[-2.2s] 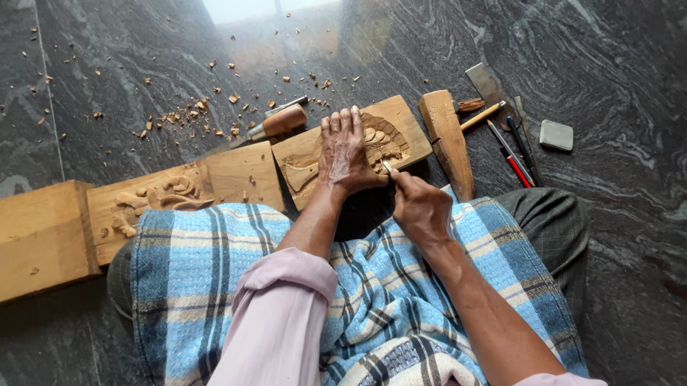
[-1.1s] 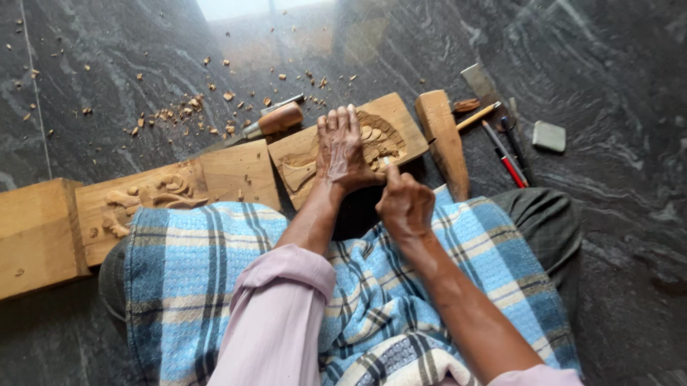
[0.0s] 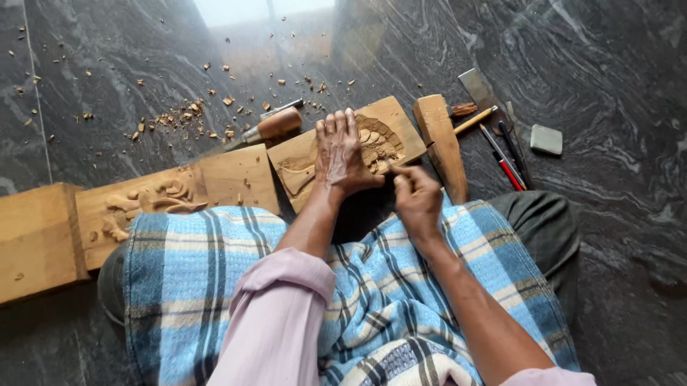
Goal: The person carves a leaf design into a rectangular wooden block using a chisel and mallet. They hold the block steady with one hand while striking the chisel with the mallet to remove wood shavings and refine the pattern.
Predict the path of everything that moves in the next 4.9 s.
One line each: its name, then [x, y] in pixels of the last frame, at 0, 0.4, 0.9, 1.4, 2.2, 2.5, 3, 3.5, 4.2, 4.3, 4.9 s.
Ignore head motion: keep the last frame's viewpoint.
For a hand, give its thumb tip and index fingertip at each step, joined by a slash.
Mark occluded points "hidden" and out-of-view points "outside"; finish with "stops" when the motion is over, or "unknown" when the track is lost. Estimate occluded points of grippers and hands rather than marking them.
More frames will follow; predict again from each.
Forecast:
small steel carving chisel: [391, 167] [395, 167] [396, 163] [397, 161] [386, 172] [433, 144] [384, 166] stops
left hand: [383, 180]/[345, 107] [384, 179]/[345, 108] [382, 178]/[345, 106] [380, 176]/[343, 106] [364, 186]/[324, 109] [362, 185]/[324, 109] [369, 185]/[326, 108] stops
right hand: [400, 176]/[395, 167] [403, 180]/[399, 177] [402, 176]/[399, 168] [402, 173]/[401, 168] [398, 184]/[393, 180] [431, 156]/[430, 142] [396, 179]/[390, 173] [400, 178]/[391, 170] [394, 182]/[387, 175] [393, 178]/[387, 171] [395, 177]/[389, 177]

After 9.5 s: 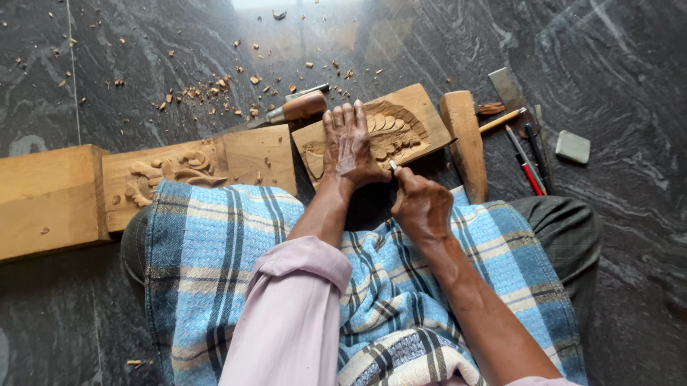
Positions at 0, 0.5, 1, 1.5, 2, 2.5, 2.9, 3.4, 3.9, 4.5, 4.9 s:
left hand: [392, 175]/[351, 101] [391, 174]/[351, 100] [384, 177]/[349, 98] [386, 175]/[351, 98] [382, 179]/[350, 98] [381, 179]/[350, 99] [385, 180]/[349, 100] [372, 187]/[336, 102] stops

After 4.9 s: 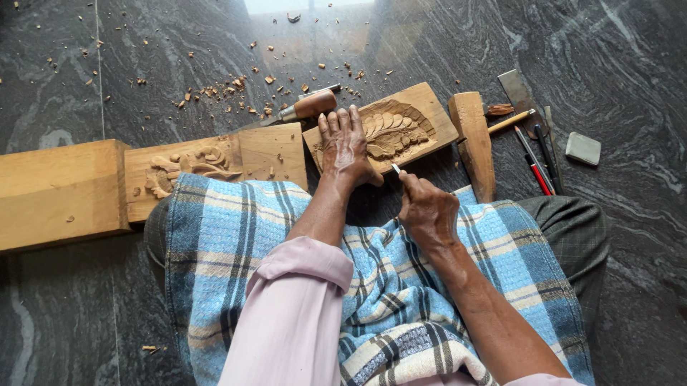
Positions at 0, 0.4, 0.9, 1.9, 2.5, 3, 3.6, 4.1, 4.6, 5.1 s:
small steel carving chisel: [398, 170] [397, 169] [398, 170] [402, 167] [392, 170] [395, 167] [389, 166] [389, 166] [389, 168] [413, 157]
right hand: [406, 185]/[403, 175] [406, 185]/[400, 174] [407, 185]/[404, 176] [409, 181]/[407, 170] [399, 184]/[395, 177] [402, 181]/[397, 176] [394, 182]/[391, 178] [395, 179]/[392, 179] [393, 176]/[391, 168] [419, 164]/[414, 157]

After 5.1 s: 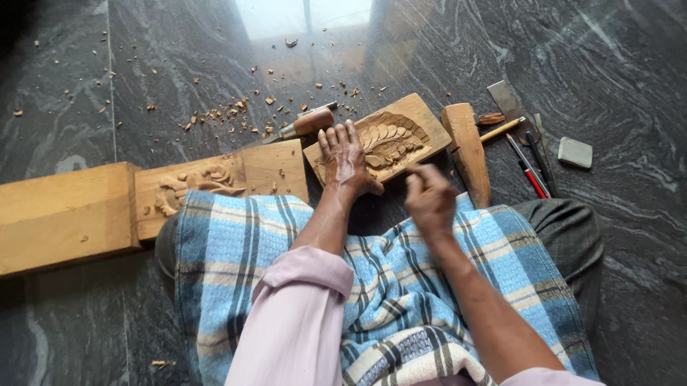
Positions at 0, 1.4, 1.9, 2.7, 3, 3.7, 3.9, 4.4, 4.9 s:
small steel carving chisel: [409, 168] [468, 174] [338, 137] [357, 128] [363, 134] [375, 137] [377, 137] [361, 135] [371, 135]
wooden mallet: [467, 152] [467, 152] [467, 152] [462, 147] [477, 138] [436, 102] [427, 93] [493, 111] [492, 109]
wooden block with leaf carving: [377, 145] [386, 155] stops
left hand: [382, 193]/[344, 120] [390, 161]/[400, 160] [346, 138]/[337, 122] [371, 149]/[374, 145] [379, 150]/[380, 144] [386, 153]/[390, 149] [386, 156]/[389, 150] [376, 151]/[375, 144] [385, 148]/[386, 144]
right hand: [415, 175]/[410, 168] [463, 161]/[470, 153] [381, 202]/[384, 181] [447, 176]/[475, 154] [459, 164]/[472, 147] [445, 104]/[455, 62] [442, 108]/[456, 99] [461, 146]/[506, 104] [460, 147]/[506, 104]

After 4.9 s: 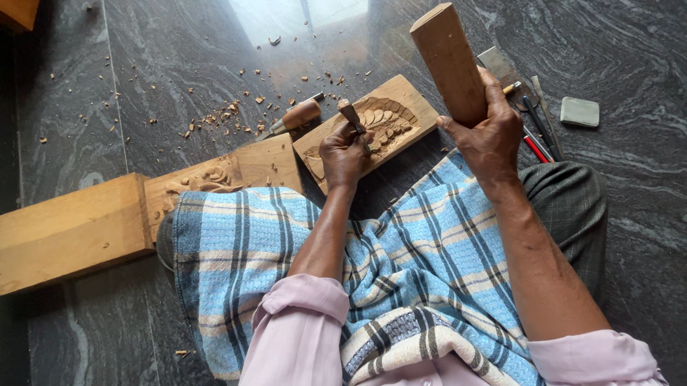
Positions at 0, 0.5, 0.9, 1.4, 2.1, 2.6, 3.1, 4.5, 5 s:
small steel carving chisel: [353, 120] [359, 123] [385, 134] [363, 111] [382, 113] [382, 106] [382, 109] [386, 116] [377, 112]
wooden mallet: [453, 73] [395, 99] [408, 86] [448, 79] [448, 79] [437, 78] [429, 81] [407, 67] [457, 68]
left hand: [369, 131]/[369, 127] [371, 134]/[372, 133] [388, 141]/[390, 133] [377, 130]/[378, 124] [374, 127]/[383, 129] [384, 131]/[387, 124] [381, 132]/[386, 122] [380, 140]/[389, 131] [386, 136]/[389, 127]
right hand: [435, 118]/[473, 66] [421, 104]/[406, 70] [422, 106]/[436, 59] [437, 126]/[471, 67] [435, 127]/[471, 71] [434, 127]/[469, 70] [430, 131]/[461, 74] [427, 107]/[442, 54] [455, 113]/[488, 54]

